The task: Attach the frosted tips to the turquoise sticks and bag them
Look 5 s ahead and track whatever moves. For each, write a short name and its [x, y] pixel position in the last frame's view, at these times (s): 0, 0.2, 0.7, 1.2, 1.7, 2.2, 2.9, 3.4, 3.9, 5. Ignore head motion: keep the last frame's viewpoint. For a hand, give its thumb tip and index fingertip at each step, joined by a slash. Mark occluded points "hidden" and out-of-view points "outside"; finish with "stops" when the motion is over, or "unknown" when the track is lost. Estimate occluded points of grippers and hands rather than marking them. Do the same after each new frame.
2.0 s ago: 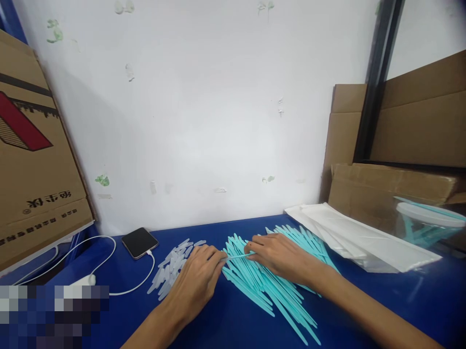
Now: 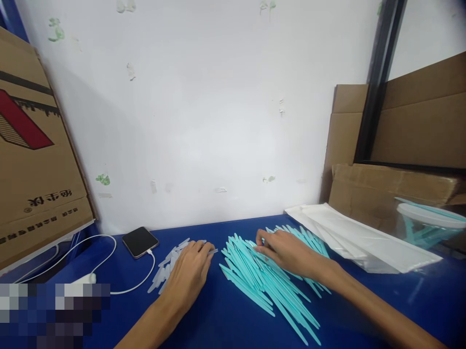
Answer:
turquoise stick: [275, 260] [268, 257] [256, 262] [257, 250] [251, 268] [291, 250] hidden hidden hidden hidden
frosted tip: [213, 251] [220, 253] [231, 259] [229, 251] [231, 268] [269, 232] hidden hidden hidden hidden
turquoise stick: hidden hidden hidden hidden hidden hidden [278, 268] [263, 255] [255, 265] [292, 248]
frosted tip: hidden hidden hidden hidden hidden hidden [221, 253] [221, 254] [230, 262] [270, 231]
left hand: [211, 253]/[216, 253] [219, 256]/[225, 255] [227, 263]/[237, 258] [227, 256]/[234, 253] [236, 265]/[240, 250] [193, 264]/[203, 262] [221, 259]/[228, 253] [225, 252]/[218, 260] [232, 255]/[224, 264] [212, 260]/[213, 246]
right hand: [257, 248]/[262, 252] [253, 248]/[251, 249] [248, 257]/[241, 258] [252, 251]/[247, 248] [242, 271]/[233, 258] [275, 236]/[275, 237] [268, 254]/[269, 260] [253, 253]/[246, 248] [245, 266]/[235, 260] [272, 238]/[276, 241]

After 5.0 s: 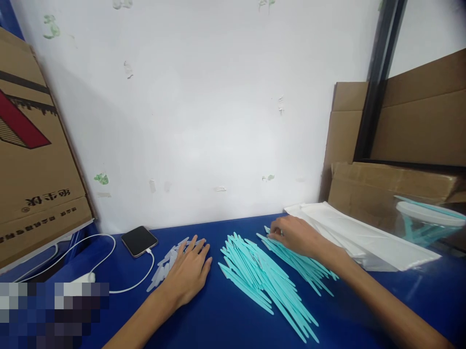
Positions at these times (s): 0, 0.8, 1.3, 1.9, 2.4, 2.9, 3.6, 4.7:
turquoise stick: hidden hidden [275, 256] [259, 237] [248, 244] [244, 246] [259, 247] [263, 231]
left hand: [210, 258]/[212, 245] [210, 259]/[221, 257] [212, 250]/[223, 240] [218, 251]/[220, 254] [215, 242]/[212, 241] [214, 240]/[210, 237] [212, 253]/[219, 245] [214, 249]/[219, 247]
right hand: [271, 236]/[274, 239] [262, 249]/[266, 251] [257, 242]/[260, 243] [264, 238]/[261, 239] [250, 240]/[246, 243] [249, 245]/[242, 246] [252, 244]/[252, 246] [273, 233]/[265, 234]

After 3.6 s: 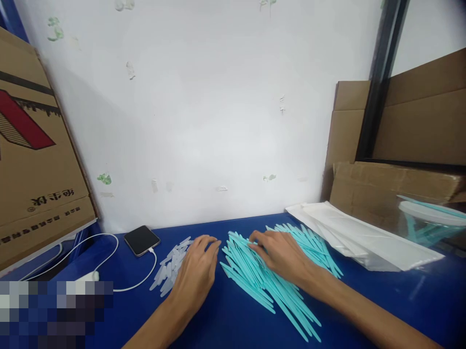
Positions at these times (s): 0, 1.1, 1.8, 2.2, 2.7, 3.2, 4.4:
turquoise stick: [261, 246] [265, 231] [249, 246] [248, 245] [248, 245] [249, 252] hidden
frosted tip: [218, 243] [221, 245] [218, 249] [218, 247] [219, 246] [224, 253] hidden
left hand: [214, 253]/[221, 244] [216, 248]/[222, 246] [218, 250]/[221, 246] [218, 249]/[221, 244] [218, 246]/[222, 243] [225, 253]/[228, 251] [195, 257]/[201, 246]
right hand: [254, 244]/[254, 245] [275, 233]/[267, 234] [259, 243]/[253, 246] [255, 244]/[250, 250] [259, 241]/[252, 245] [255, 247]/[247, 251] [265, 249]/[268, 251]

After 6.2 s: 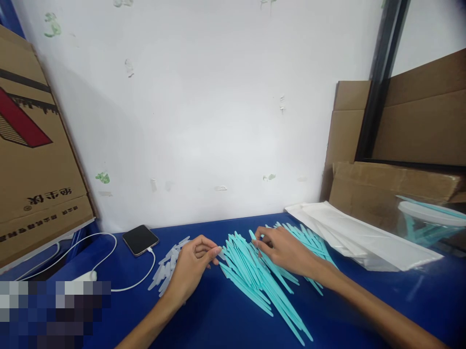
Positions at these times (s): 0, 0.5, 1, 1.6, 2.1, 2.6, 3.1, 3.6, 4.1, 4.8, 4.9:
turquoise stick: [267, 253] [251, 263] [266, 247] [284, 237] [293, 245] hidden hidden hidden hidden hidden hidden
frosted tip: [218, 251] [226, 252] [245, 235] [263, 224] [271, 229] hidden hidden hidden hidden hidden hidden
turquoise stick: hidden hidden [278, 267] [278, 267] [278, 267] [279, 267] [267, 247] [250, 258] [249, 257] [255, 262] [255, 263]
frosted tip: hidden hidden hidden hidden hidden [213, 249] [220, 251] [221, 252] [221, 252] [231, 258] [231, 259]
left hand: [222, 246]/[217, 252] [227, 249]/[221, 255] [220, 251]/[224, 248] [210, 258]/[215, 259] [208, 257]/[212, 260] [216, 252]/[218, 255] [223, 250]/[217, 258] [220, 241]/[215, 254] [221, 241]/[214, 255] [231, 251]/[225, 263] [232, 253]/[227, 265]
right hand: [254, 241]/[259, 250] [244, 256]/[243, 264] [251, 238]/[250, 238] [264, 222]/[270, 241] [274, 232]/[281, 241] [265, 253]/[270, 257] [264, 238]/[264, 241] [247, 259]/[246, 259] [246, 259]/[243, 258] [244, 260]/[240, 260] [244, 262]/[240, 261]

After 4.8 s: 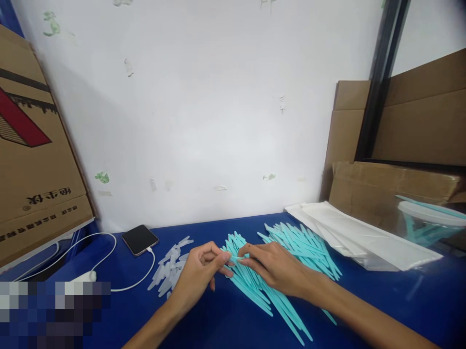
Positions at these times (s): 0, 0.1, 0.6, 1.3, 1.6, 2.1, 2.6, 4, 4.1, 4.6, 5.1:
turquoise stick: [254, 262] [254, 263] [280, 239] hidden hidden hidden hidden hidden hidden hidden hidden
turquoise stick: hidden hidden hidden hidden hidden [279, 268] [274, 259] [243, 253] [243, 245] [288, 241] hidden
frosted tip: hidden hidden hidden hidden hidden hidden [215, 249] [222, 254] [220, 243] [270, 225] hidden
left hand: [230, 251]/[224, 264] [232, 253]/[227, 265] [205, 249]/[203, 242] [185, 254]/[194, 255] [186, 252]/[196, 253] [201, 247]/[209, 243] [215, 251]/[221, 249] [223, 244]/[225, 245] [214, 239]/[219, 237] [197, 249]/[200, 250] [206, 250]/[211, 254]
right hand: [243, 260]/[239, 260] [243, 262]/[239, 261] [270, 229]/[273, 234] [278, 255]/[277, 252] [284, 257]/[280, 257] [266, 261]/[269, 257] [272, 260]/[289, 266] [250, 252]/[247, 258] [253, 245]/[250, 250] [270, 239]/[269, 241] [258, 244]/[255, 245]

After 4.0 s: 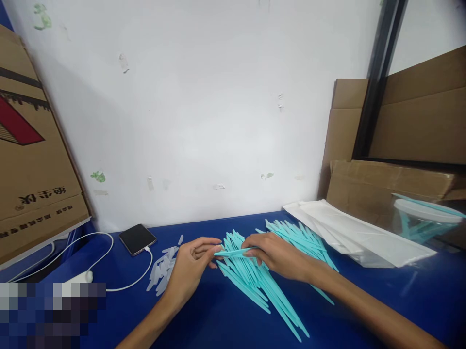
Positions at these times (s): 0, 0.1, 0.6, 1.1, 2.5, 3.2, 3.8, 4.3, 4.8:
turquoise stick: [241, 251] [241, 243] [285, 239] hidden hidden hidden hidden hidden hidden
frosted tip: [220, 253] [218, 242] [268, 224] hidden hidden hidden hidden hidden hidden
turquoise stick: hidden hidden hidden [264, 246] [243, 240] [245, 249] [272, 246] hidden hidden
frosted tip: hidden hidden hidden [207, 247] [218, 244] [222, 250] [251, 234] hidden hidden
left hand: [220, 243]/[222, 243] [212, 238]/[217, 236] [194, 248]/[198, 249] [203, 249]/[209, 253] [215, 245]/[219, 259] [220, 249]/[230, 249] [205, 251]/[204, 241] [202, 252]/[205, 246] [203, 254]/[197, 251]
right hand: [247, 250]/[244, 257] [251, 243]/[248, 249] [267, 237]/[267, 239] [256, 242]/[253, 243] [250, 238]/[244, 240] [245, 249]/[239, 250] [259, 235]/[269, 248] [252, 250]/[258, 253] [259, 245]/[261, 253]

